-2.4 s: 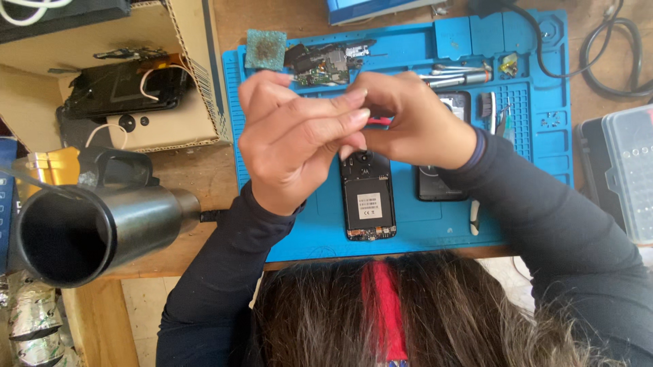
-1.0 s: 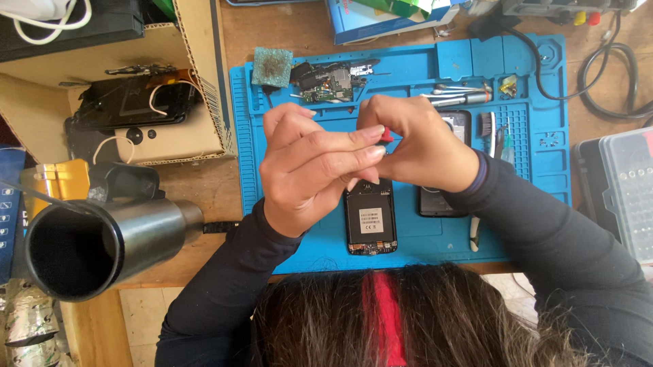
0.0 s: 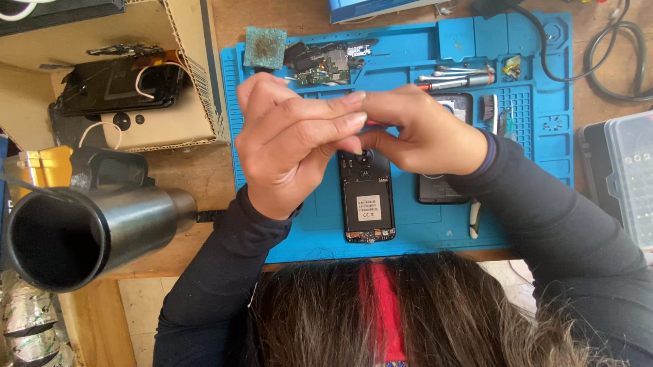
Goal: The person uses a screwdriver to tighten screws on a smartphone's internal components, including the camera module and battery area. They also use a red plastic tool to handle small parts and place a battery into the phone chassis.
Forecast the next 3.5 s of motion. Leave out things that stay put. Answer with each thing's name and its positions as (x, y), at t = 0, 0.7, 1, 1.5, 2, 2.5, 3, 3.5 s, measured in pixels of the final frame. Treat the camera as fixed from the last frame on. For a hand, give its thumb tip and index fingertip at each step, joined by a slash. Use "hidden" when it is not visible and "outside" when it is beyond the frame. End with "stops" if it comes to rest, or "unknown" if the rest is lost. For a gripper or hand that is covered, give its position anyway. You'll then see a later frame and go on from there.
red and black screwdriver: (373, 123) (379, 123) (381, 122) (378, 122) (375, 122) (373, 115) (464, 160) (407, 199)
left hand: (352, 126)/(361, 119) (360, 128)/(363, 124) (361, 133)/(370, 129) (354, 129)/(364, 127) (353, 124)/(367, 123) (356, 138)/(368, 124) (353, 97)/(343, 71) (346, 101)/(330, 95)
right hand: (350, 136)/(340, 125) (349, 129)/(354, 130) (350, 133)/(356, 136) (347, 151)/(343, 136) (353, 136)/(345, 131) (342, 162)/(359, 123) (429, 179)/(417, 166) (432, 205)/(397, 206)

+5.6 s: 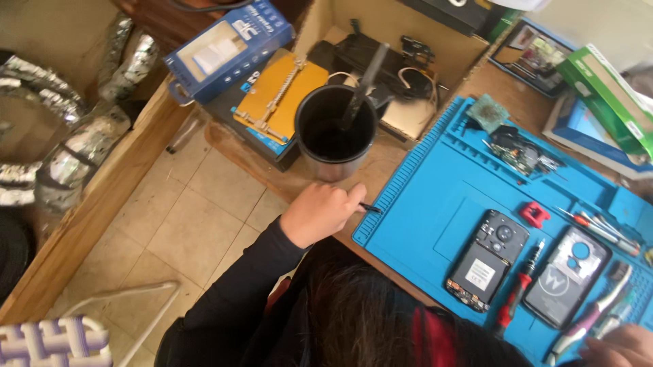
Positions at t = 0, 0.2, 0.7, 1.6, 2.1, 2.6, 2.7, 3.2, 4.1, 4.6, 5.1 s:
small black plastic phone cover piece: (369, 208) (419, 231) (476, 260) (455, 237) (461, 243) (460, 252) (463, 258) (479, 293) (476, 276) (474, 276) (472, 282)
left hand: (358, 204)/(350, 203) (412, 231)/(398, 220) (481, 261)/(467, 251) (442, 226)/(450, 231) (443, 224)/(464, 232) (446, 231)/(456, 234) (454, 244)/(454, 245) (470, 278)/(474, 278) (464, 267)/(466, 262) (470, 273)/(456, 263) (454, 273)/(457, 264)
right hand: (579, 342)/(578, 334) (506, 298)/(506, 285) (513, 307)/(520, 288) (499, 326)/(509, 319) (499, 304)/(511, 298) (513, 295)/(514, 295) (509, 302)/(510, 299) (492, 315)/(490, 303) (505, 296)/(485, 285) (487, 294)/(487, 287) (476, 303)/(484, 291)

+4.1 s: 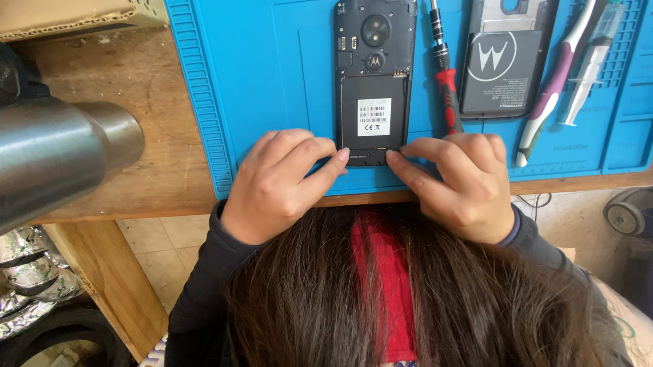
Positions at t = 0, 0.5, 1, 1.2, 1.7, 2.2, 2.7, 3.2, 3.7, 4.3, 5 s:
small black plastic phone cover piece: (367, 158) (369, 155) (374, 160) (370, 161) (379, 165) (381, 165) (378, 158) (379, 159) (382, 164) stops
black Motorola battery: (501, 71) (501, 71) (501, 71) (501, 71) (501, 71) (501, 71) (501, 71) (501, 71) (497, 73) (489, 128) (379, 145)
left hand: (345, 159)/(340, 155) (362, 157)/(331, 164) (351, 162)/(337, 162) (359, 176)/(340, 158) (368, 182)/(346, 165) (370, 209)/(376, 177) (379, 193)/(371, 168) (370, 196)/(374, 171) (362, 209)/(371, 176) (383, 202)/(375, 161) (363, 162)/(336, 104)
right hand: (416, 157)/(388, 156) (400, 161)/(394, 154) (394, 179)/(396, 160) (395, 187)/(393, 163) (432, 163)/(433, 158) (393, 201)/(396, 179) (381, 193)/(386, 165) (396, 193)/(394, 171) (499, 115)/(511, 29) (469, 161)/(481, 119) (412, 172)/(401, 169)

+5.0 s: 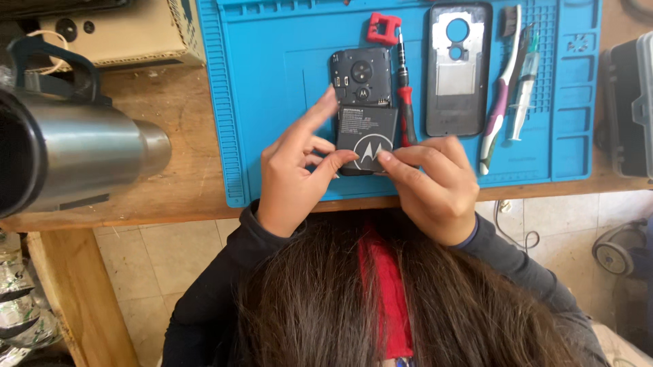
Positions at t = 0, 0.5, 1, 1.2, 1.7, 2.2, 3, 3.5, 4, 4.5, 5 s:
red plastic magnetizer block: (384, 29) (384, 29) (384, 29) (384, 29) (384, 29) (384, 29) (384, 29) (384, 29) (384, 29) (387, 26) (394, 16)
left hand: (355, 155)/(334, 107) (360, 164)/(356, 148) (363, 166)/(361, 154) (368, 165)/(362, 144) (359, 168)/(357, 140) (365, 153)/(360, 131) (363, 148)/(364, 125) (372, 165)/(369, 138) (379, 181)/(377, 137) (377, 43)/outside (383, 35)/outside
right hand: (393, 158)/(384, 155) (383, 157)/(383, 143) (394, 147)/(386, 146) (385, 152)/(384, 142) (380, 160)/(383, 142) (383, 147)/(385, 132) (376, 155)/(386, 134) (382, 173)/(389, 140) (413, 201)/(410, 143) (414, 189)/(412, 179) (432, 186)/(427, 170)

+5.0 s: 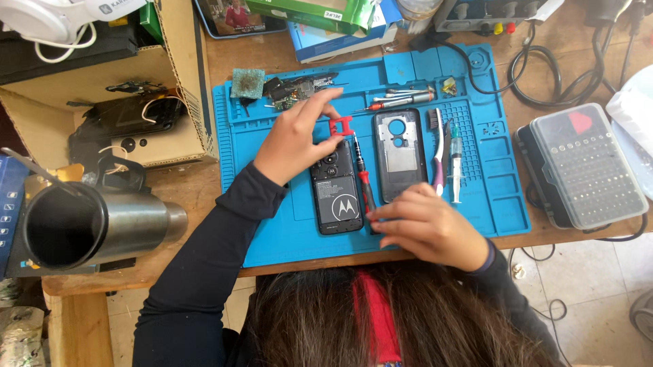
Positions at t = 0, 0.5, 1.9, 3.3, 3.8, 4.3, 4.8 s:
red and black screwdriver: (364, 180) (364, 180) (364, 180) (370, 185) (368, 185) (449, 142) (433, 154)
red plastic magnetizer block: (342, 126) (340, 151) (347, 178) (341, 124) stops
left hand: (338, 137)/(342, 92) (341, 165)/(312, 119) (324, 169)/(325, 173) (318, 139)/(297, 129) (303, 130)/(309, 122) (315, 146)/(310, 137) (324, 160)/(316, 148)
right hand: (376, 240)/(372, 228) (353, 162)/(348, 126) (352, 167)/(349, 150) (389, 188)/(360, 200) (379, 169)/(356, 186) (461, 132)/(468, 118) (438, 143)/(448, 119)

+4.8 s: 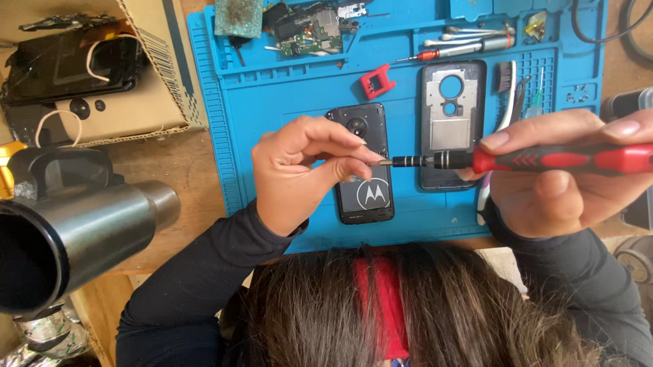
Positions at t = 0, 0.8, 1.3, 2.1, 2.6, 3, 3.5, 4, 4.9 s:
red and black screwdriver: (525, 160) (514, 156) (518, 158) (428, 273) (415, 265) (413, 262) hidden hidden hidden
tiny screw: (377, 163) (373, 159) (375, 160) (359, 232) (352, 228) (353, 228) hidden hidden hidden
left hand: (364, 165)/(353, 146) (365, 161)/(353, 143) (356, 150)/(347, 124) unknown
right hand: (566, 171)/(594, 130) (555, 164)/(580, 124) (569, 174)/(588, 127) (414, 276)/(447, 273) (406, 269)/(423, 260) (397, 261)/(411, 249) (428, 279)/(409, 235) (406, 265)/(397, 246) (418, 285)/(379, 224)

